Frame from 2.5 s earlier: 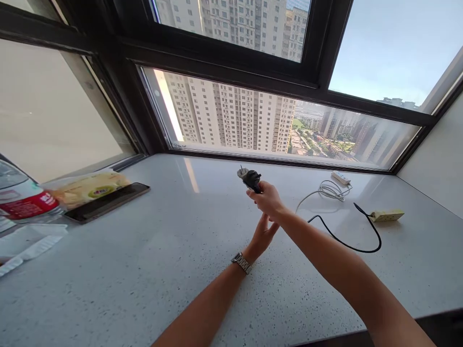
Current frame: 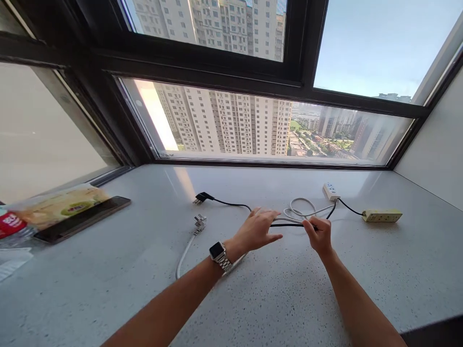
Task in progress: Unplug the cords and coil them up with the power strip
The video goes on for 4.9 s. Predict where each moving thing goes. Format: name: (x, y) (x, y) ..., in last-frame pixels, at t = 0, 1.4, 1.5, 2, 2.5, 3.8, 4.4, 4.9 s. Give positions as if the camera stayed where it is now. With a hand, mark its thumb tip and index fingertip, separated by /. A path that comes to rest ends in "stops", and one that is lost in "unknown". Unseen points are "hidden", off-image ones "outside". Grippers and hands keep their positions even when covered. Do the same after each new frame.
yellowish power strip with black cord: (381, 217) (376, 216) (374, 215) stops
left hand: (285, 237)/(282, 220) (253, 181)/(249, 195) (257, 181)/(252, 197) (271, 197)/(290, 198) (271, 203)/(281, 210) (303, 228)/(296, 229) (303, 209)/(304, 218) (280, 203)/(274, 214)
right hand: (304, 221)/(313, 235) (331, 206)/(315, 223) (330, 202)/(313, 210) (313, 209)/(300, 212) (312, 213)/(307, 218) (317, 208)/(312, 214) (307, 217)/(300, 213) (316, 208)/(323, 219)

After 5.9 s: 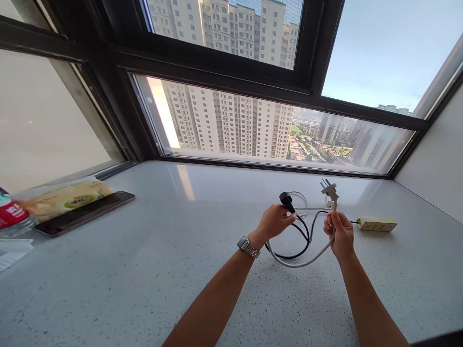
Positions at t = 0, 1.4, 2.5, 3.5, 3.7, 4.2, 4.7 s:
yellowish power strip with black cord: (376, 225) (376, 224) (369, 224) (369, 224) (361, 223) (360, 223) (366, 225)
left hand: (296, 214)/(286, 224) (296, 215)/(296, 215) (308, 218)/(310, 219) (297, 194)/(297, 208) (270, 181)/(270, 200) (285, 194)/(274, 208) (252, 173)/(248, 188)
right hand: (333, 213)/(328, 218) (312, 233)/(315, 245) (319, 223)/(318, 236) (326, 219)/(328, 222) (326, 217)/(327, 220) (335, 208)/(318, 214) (351, 209)/(345, 218)

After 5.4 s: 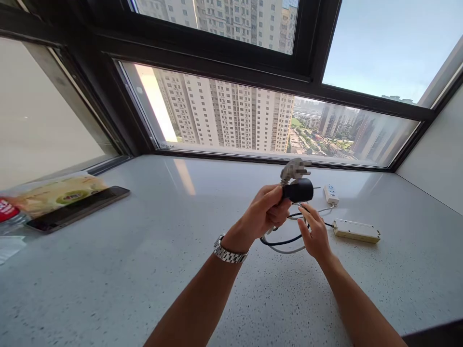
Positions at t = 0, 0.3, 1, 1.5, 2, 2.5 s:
yellowish power strip with black cord: (356, 231) (353, 232) (336, 222) (321, 214) (303, 212) (285, 201)
white power strip with white cord: (331, 195) (331, 196) (328, 195) (315, 193) (280, 193) (265, 188)
left hand: (283, 184)/(276, 209) (179, 167)/(207, 180) (261, 191)/(254, 200) (270, 193)/(263, 186) (276, 201)/(262, 186) (280, 217)/(272, 188)
right hand: (299, 219)/(295, 207) (288, 220)/(283, 214) (351, 227)/(349, 216) (319, 193)/(319, 195) (310, 204)/(314, 203) (291, 189)/(284, 195)

